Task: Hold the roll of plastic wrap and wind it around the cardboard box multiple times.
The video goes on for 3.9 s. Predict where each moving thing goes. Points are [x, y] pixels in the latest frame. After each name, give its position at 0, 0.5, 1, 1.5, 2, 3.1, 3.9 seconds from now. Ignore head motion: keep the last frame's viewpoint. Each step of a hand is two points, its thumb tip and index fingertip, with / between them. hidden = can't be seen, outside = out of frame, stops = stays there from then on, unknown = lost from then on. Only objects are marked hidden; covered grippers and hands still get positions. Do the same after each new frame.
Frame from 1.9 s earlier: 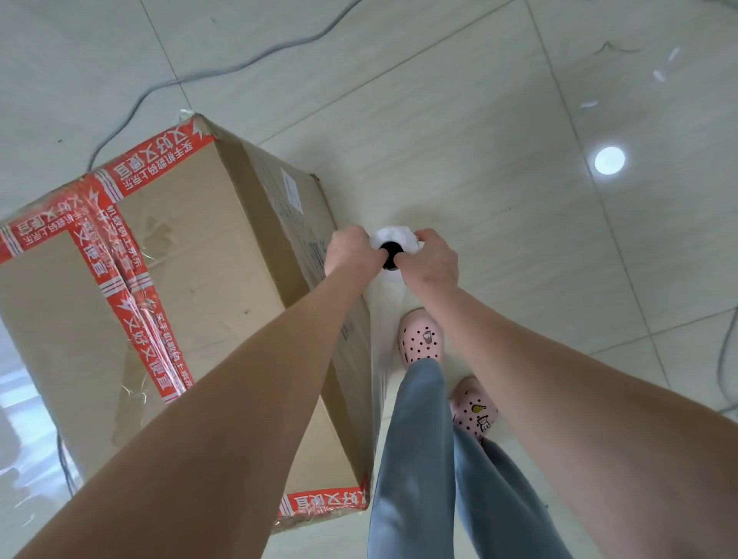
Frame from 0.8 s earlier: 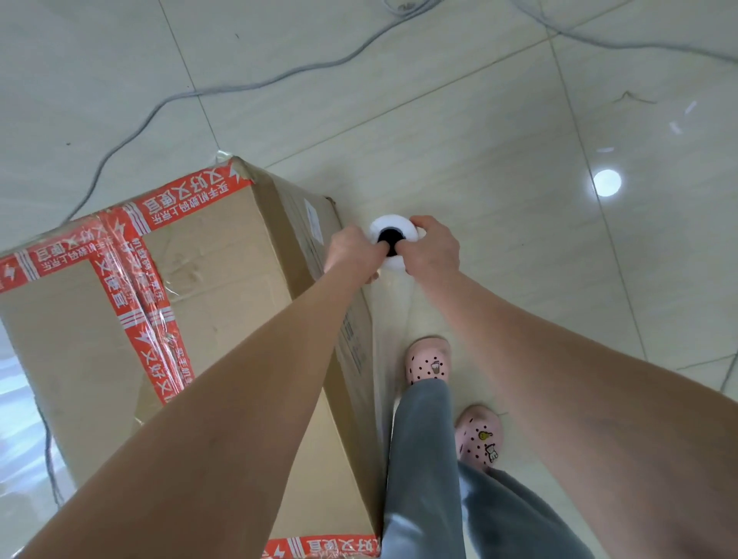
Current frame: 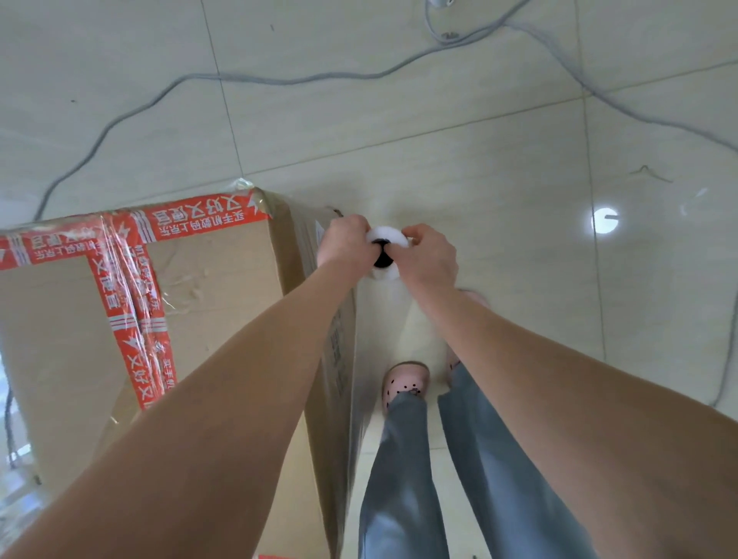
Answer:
roll of clear plastic wrap: [383, 252] [372, 219] [370, 190] [371, 176] [336, 140] [259, 97] [240, 107]
left hand: [368, 243]/[367, 243] [355, 209]/[357, 203] [356, 188]/[346, 191] [349, 167]/[355, 153] [315, 137]/[314, 141] [241, 93]/[236, 93] [216, 100]/[223, 103]
right hand: [394, 243]/[403, 229] [376, 219]/[381, 208] [380, 186]/[386, 164] [378, 173]/[367, 173] [334, 122]/[352, 113] [263, 85]/[262, 76] [240, 90]/[243, 78]

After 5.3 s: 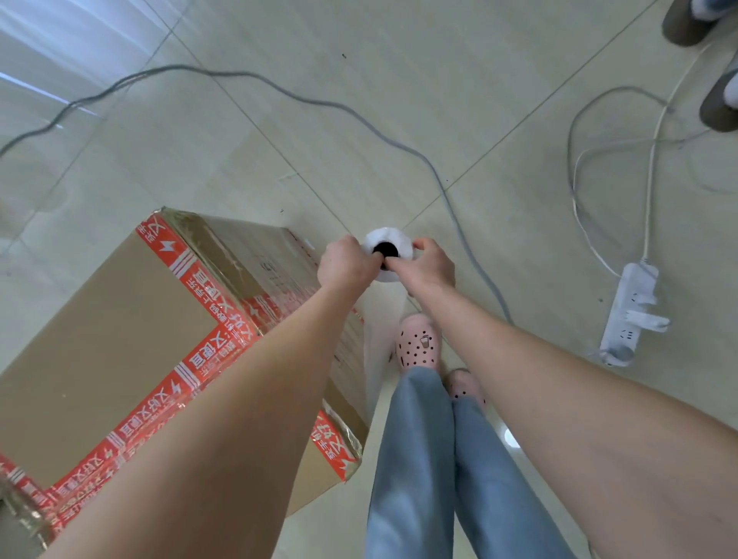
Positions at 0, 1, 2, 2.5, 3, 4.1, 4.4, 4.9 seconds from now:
roll of clear plastic wrap: [386, 254] [318, 215] [266, 179] [259, 167] [222, 161] [166, 154] [169, 152] [141, 141]
left hand: [375, 254]/[362, 264] [311, 219]/[302, 229] [254, 186]/[249, 193] [241, 164]/[247, 161] [206, 162]/[198, 169] [165, 164]/[161, 172] [158, 154]/[164, 150] [134, 157]/[125, 153]
right hand: [387, 256]/[408, 241] [326, 210]/[331, 193] [264, 172]/[278, 164] [262, 160]/[258, 157] [226, 138]/[221, 132] [163, 142]/[165, 134] [160, 140]/[160, 134] [134, 124]/[136, 121]

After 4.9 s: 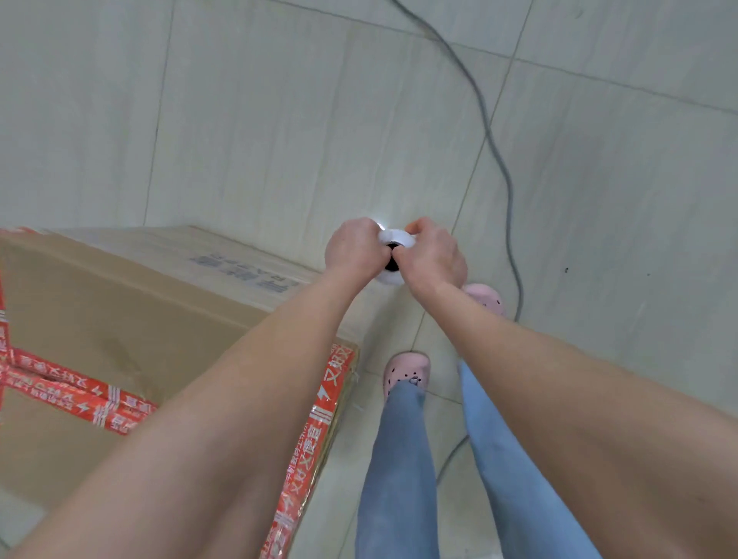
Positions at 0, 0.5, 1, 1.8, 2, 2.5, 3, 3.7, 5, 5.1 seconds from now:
roll of clear plastic wrap: [393, 256] [376, 233] [331, 216] [316, 210] [290, 198] [257, 186] [237, 170] [202, 170] [143, 170] [142, 172]
left hand: [373, 249]/[372, 255] [354, 219]/[357, 209] [319, 216]/[311, 220] [295, 199]/[297, 192] [274, 199]/[271, 197] [238, 180]/[237, 172] [219, 173]/[217, 171] [178, 168]/[177, 160] [123, 173]/[128, 160] [122, 172]/[129, 160]
right hand: [407, 245]/[409, 227] [390, 224]/[390, 207] [343, 210]/[350, 193] [324, 199]/[319, 186] [296, 180]/[307, 172] [261, 172]/[259, 162] [229, 149]/[233, 141] [195, 163]/[196, 154] [135, 159]/[141, 146] [134, 164]/[141, 150]

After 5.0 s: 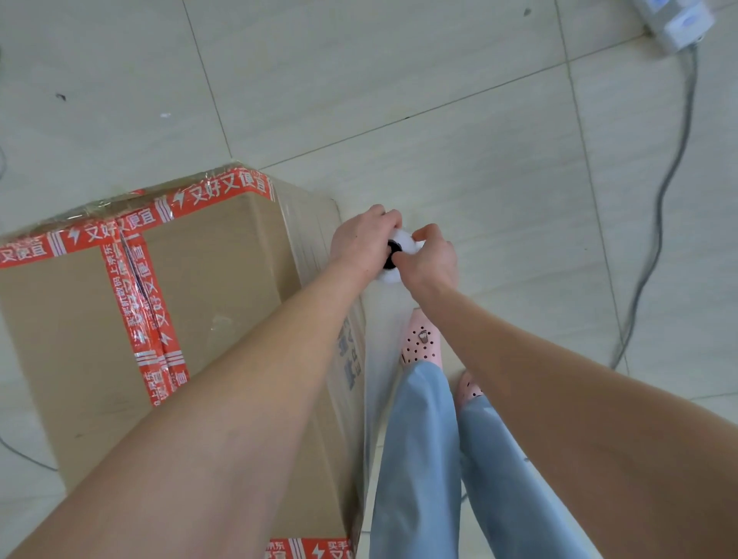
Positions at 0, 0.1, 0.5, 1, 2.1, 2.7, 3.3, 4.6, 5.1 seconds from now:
roll of clear plastic wrap: [393, 255] [390, 254] [371, 223] [364, 198] [326, 132] [281, 117] [261, 113] [202, 82] [146, 75]
left hand: [379, 238]/[391, 224] [379, 236]/[391, 225] [356, 210]/[357, 208] [351, 179]/[353, 173] [311, 109]/[316, 112] [260, 111]/[263, 111] [249, 113]/[240, 126] [179, 75]/[185, 78] [146, 84]/[142, 98]
right hand: [401, 253]/[413, 237] [395, 254]/[409, 238] [386, 216]/[393, 197] [374, 191]/[371, 173] [335, 124]/[329, 122] [285, 97]/[284, 95] [265, 97]/[279, 84] [195, 60]/[197, 57] [138, 58]/[142, 47]

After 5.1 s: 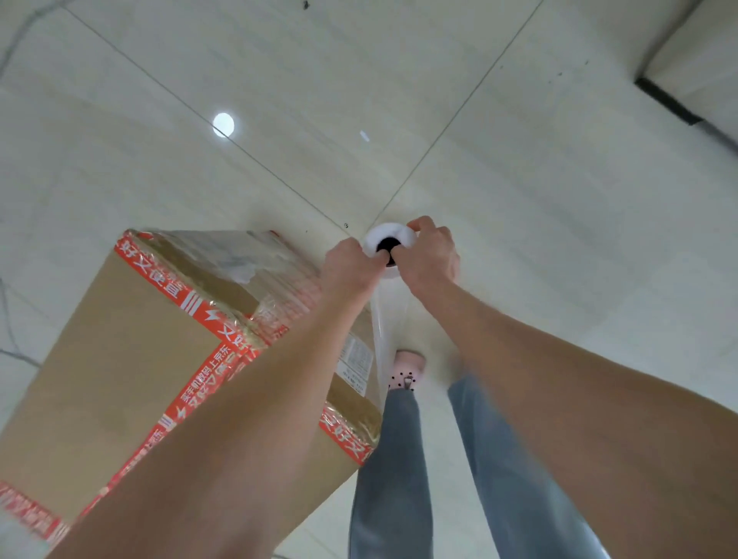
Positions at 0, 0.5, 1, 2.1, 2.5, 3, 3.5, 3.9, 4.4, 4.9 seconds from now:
roll of clear plastic wrap: [389, 250] [374, 238] [339, 229] [300, 199] [273, 188] [262, 165] [231, 154] [214, 142] [180, 168] [175, 165]
left hand: [381, 249]/[367, 261] [355, 225]/[355, 223] [320, 231]/[314, 226] [285, 197]/[280, 194] [261, 189]/[253, 188] [243, 164]/[243, 162] [219, 154]/[213, 150] [198, 144]/[192, 145] [172, 177]/[166, 182] [157, 160]/[158, 155]
right hand: [399, 243]/[410, 224] [383, 226]/[378, 209] [342, 214]/[339, 195] [303, 186]/[298, 167] [278, 173]/[275, 163] [262, 151]/[262, 136] [229, 139]/[230, 127] [209, 124]/[203, 119] [174, 153]/[171, 143] [162, 148]/[165, 143]

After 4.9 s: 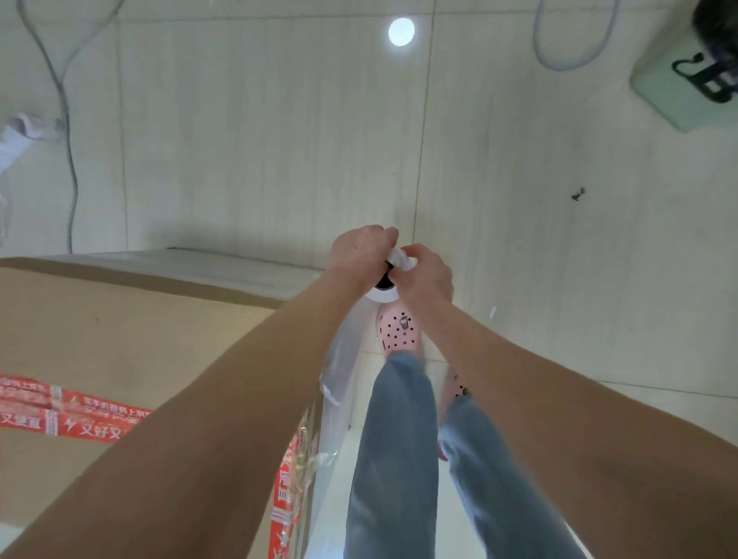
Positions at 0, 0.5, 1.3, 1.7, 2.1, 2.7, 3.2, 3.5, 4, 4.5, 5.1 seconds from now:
roll of clear plastic wrap: [386, 275] [344, 215] [333, 189] [293, 161] [299, 168] [205, 149] [199, 156] [201, 150] [142, 157] [122, 160] [101, 161]
left hand: [380, 255]/[383, 242] [335, 211]/[324, 214] [320, 176]/[317, 164] [286, 166]/[276, 175] [282, 154]/[292, 148] [201, 155]/[200, 168] [193, 164]/[193, 183] [176, 154]/[172, 139] [136, 166]/[131, 180] [107, 166]/[106, 168] [86, 168]/[88, 162]
right hand: [396, 264]/[399, 251] [351, 214]/[368, 199] [340, 185]/[354, 168] [299, 154]/[316, 139] [299, 159]/[305, 144] [201, 137]/[211, 128] [197, 145]/[193, 148] [198, 142]/[204, 131] [140, 150]/[144, 135] [112, 140]/[108, 140] [91, 155]/[90, 148]

